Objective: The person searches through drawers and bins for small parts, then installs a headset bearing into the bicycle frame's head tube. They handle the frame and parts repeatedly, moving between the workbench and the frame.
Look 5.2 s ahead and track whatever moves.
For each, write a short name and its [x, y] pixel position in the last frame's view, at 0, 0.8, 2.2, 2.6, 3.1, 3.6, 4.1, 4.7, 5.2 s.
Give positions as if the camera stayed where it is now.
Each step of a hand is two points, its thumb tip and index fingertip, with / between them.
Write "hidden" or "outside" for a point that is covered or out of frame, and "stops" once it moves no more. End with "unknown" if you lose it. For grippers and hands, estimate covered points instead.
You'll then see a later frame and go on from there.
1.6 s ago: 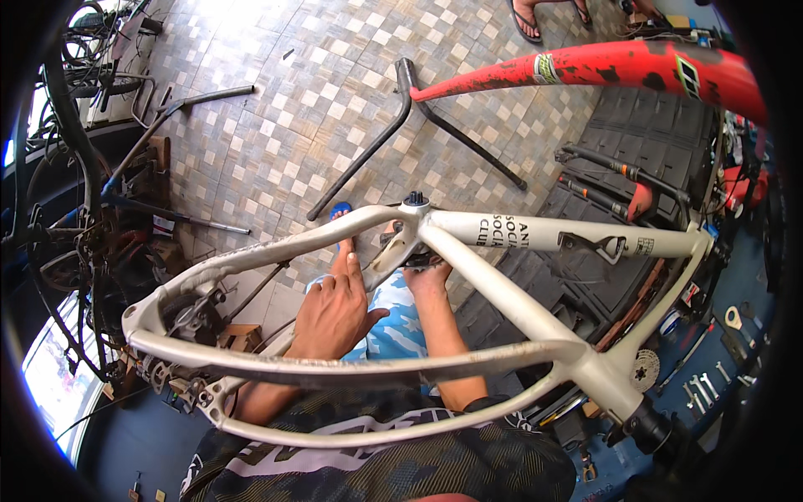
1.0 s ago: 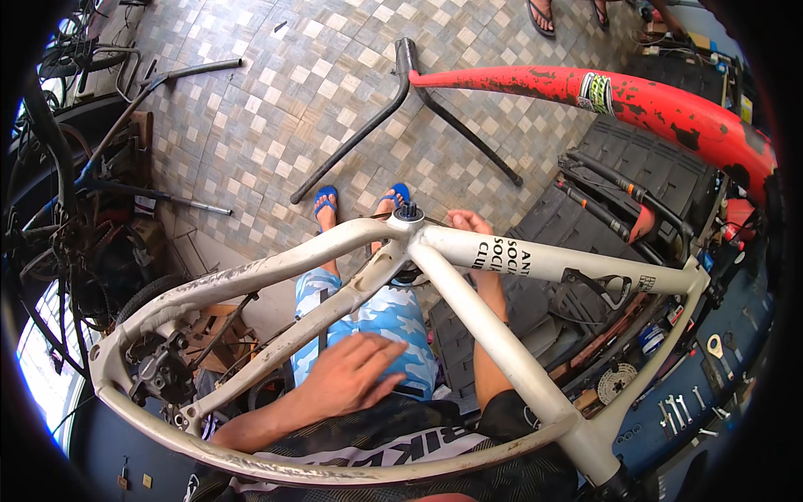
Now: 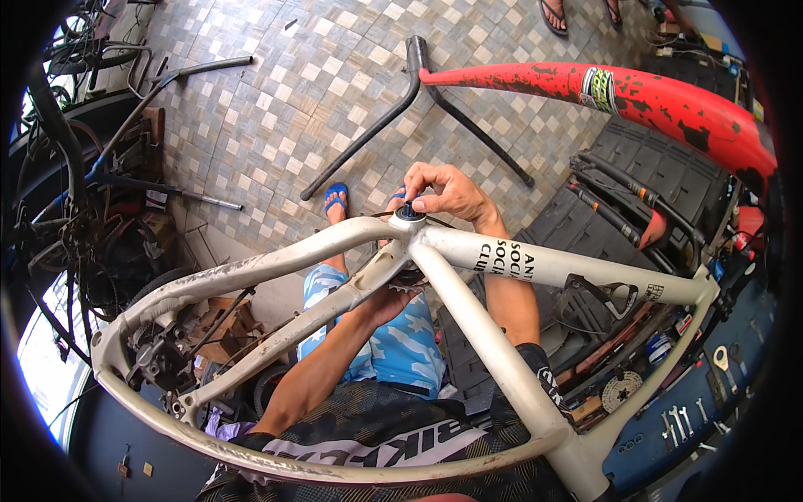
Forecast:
left hand: [382, 247]/[411, 247] [386, 245]/[413, 244] [375, 293]/[369, 294] [463, 375]/[439, 366] [463, 387]/[467, 372] [510, 327]/[535, 310] [490, 345]/[509, 327] [495, 342]/[511, 333] [507, 331]/[527, 320]
right hand: [413, 210]/[410, 201] [412, 213]/[410, 202] [418, 353]/[412, 348] [415, 370]/[411, 364] [417, 376]/[414, 371] [445, 383]/[445, 378] [497, 368]/[500, 362] [514, 327]/[531, 320] [527, 326]/[545, 324]

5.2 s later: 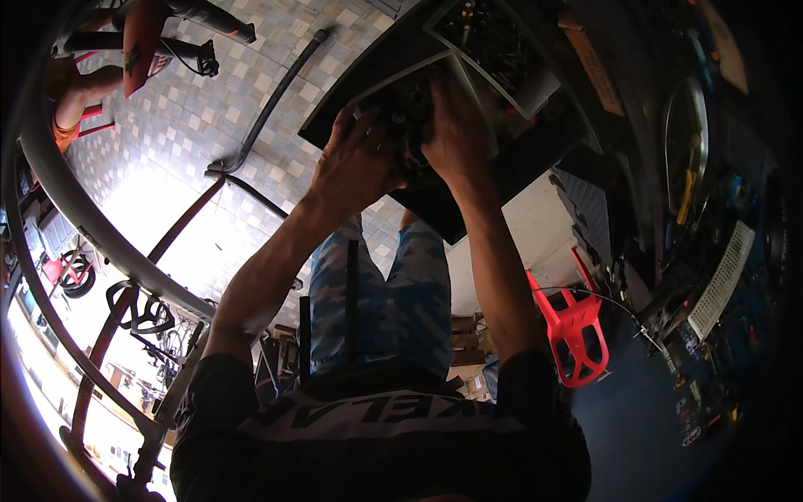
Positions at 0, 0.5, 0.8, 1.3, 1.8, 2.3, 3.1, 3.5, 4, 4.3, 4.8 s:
left hand: [401, 181]/[395, 134] [401, 175]/[395, 145] [401, 172]/[397, 145] [395, 162]/[394, 146] [393, 162]/[392, 147] stops
right hand: [431, 118]/[434, 78] [418, 164]/[414, 127] [426, 138]/[427, 107] [415, 167]/[410, 132] [429, 133]/[435, 102] [411, 164]/[407, 133] [410, 138]/[415, 111] [413, 92]/[429, 84] [435, 151]/[446, 147] [434, 157]/[443, 148] [422, 152]/[427, 135]

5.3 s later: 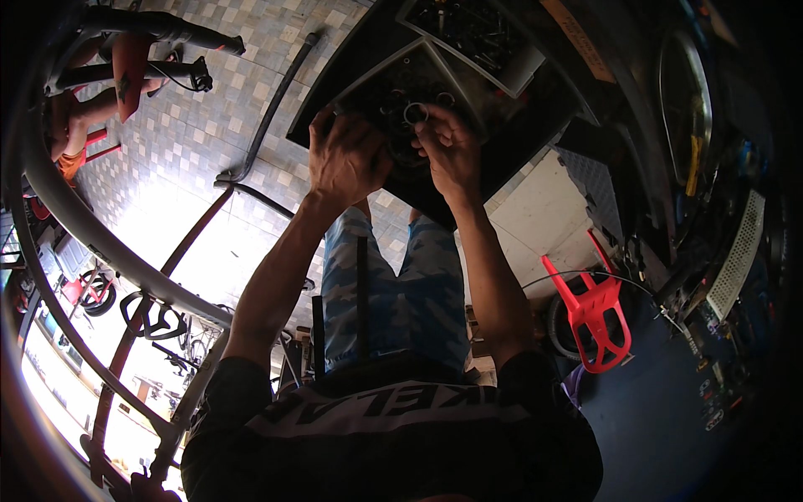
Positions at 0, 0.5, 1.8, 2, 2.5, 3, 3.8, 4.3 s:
silver bearing ring: [415, 114] [407, 145] hidden hidden hidden hidden hidden hidden
left hand: [382, 151]/[380, 142] [382, 150]/[381, 140] [379, 146]/[378, 139] [380, 147]/[379, 138] [381, 143]/[380, 119] [378, 143]/[376, 107] [370, 144]/[368, 102] [367, 142]/[369, 101]
right hand: [416, 126]/[419, 110] [418, 147]/[420, 133] [400, 179]/[393, 158] [397, 146]/[393, 124] [425, 163]/[411, 145] [444, 111]/[426, 82] [433, 143]/[425, 108] [399, 135]/[387, 110]

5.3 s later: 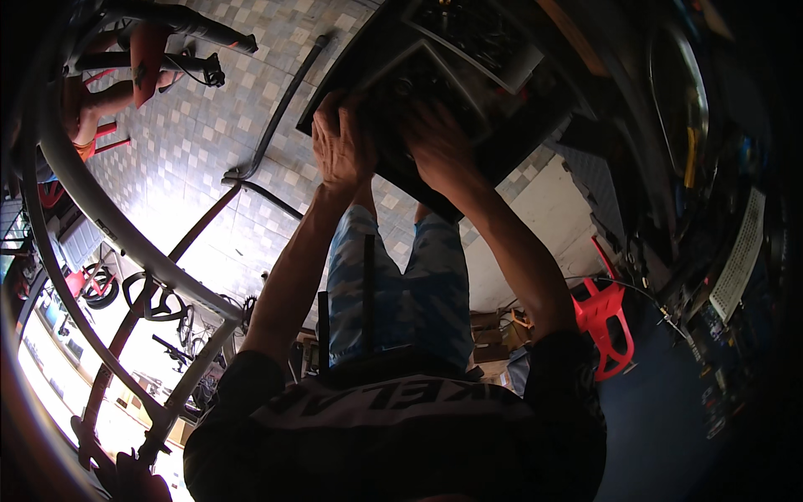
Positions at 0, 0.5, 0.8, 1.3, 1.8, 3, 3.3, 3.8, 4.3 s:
right hand: [415, 142]/[399, 116] [437, 164]/[431, 147] [404, 138]/[399, 124] [425, 129]/[422, 127] [439, 161]/[426, 153] [446, 139]/[432, 110] [406, 128]/[394, 102] [423, 145]/[415, 128] [414, 148]/[412, 137]

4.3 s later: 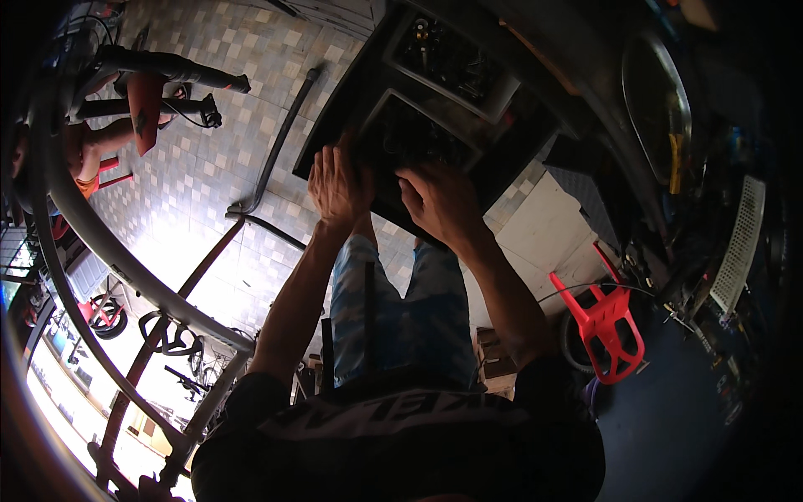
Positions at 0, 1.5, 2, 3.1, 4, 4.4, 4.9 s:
left hand: [363, 162]/[347, 130] [364, 166]/[348, 135] [324, 128]/[307, 131] [320, 137]/[304, 137] stops
right hand: [404, 184]/[402, 173] [411, 205]/[435, 208] [465, 203]/[475, 219] [414, 77]/[413, 66] [446, 74]/[427, 50] [441, 122]/[438, 111] [404, 95]/[427, 77]

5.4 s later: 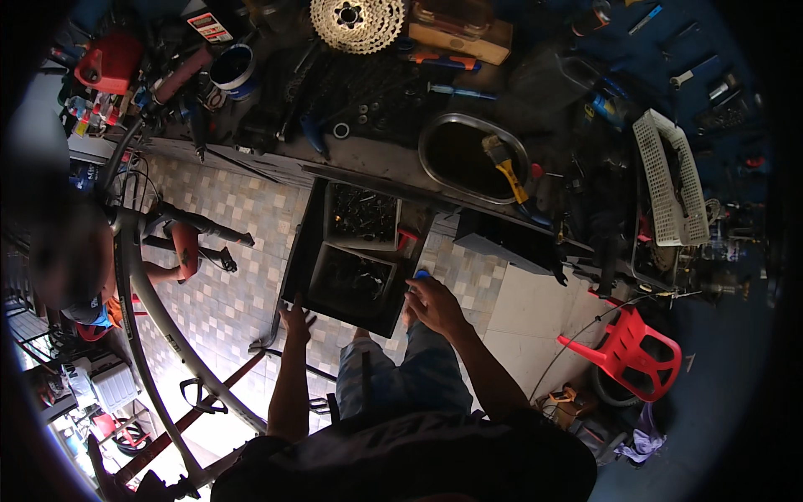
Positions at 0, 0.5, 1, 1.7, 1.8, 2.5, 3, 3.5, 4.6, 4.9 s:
black wooden drawer: [359, 255] [365, 251] [377, 221] [372, 132] stops
thin metal spacer ring: hidden [555, 140] [555, 140] [531, 122] [529, 120] [483, 89] [474, 84] [472, 78] [452, 85] [447, 86]
left hand: [299, 291]/[292, 297] [352, 295]/[360, 291] [368, 242]/[366, 246] [343, 196]/[353, 193] [348, 183]/[360, 180] [484, 67]/[483, 39] [459, 35]/[465, 24] [457, 43]/[460, 11] [439, 40]/[441, 17] [442, 52]/[443, 26]
right hand: [406, 296]/[410, 281] [473, 276]/[473, 260] [513, 192]/[512, 185] [518, 127]/[526, 125] [519, 125]/[527, 123] [493, 62]/[514, 45] [488, 43]/outside [482, 56]/[525, 2] [434, 93]/[483, 38] [438, 83]/[475, 40]

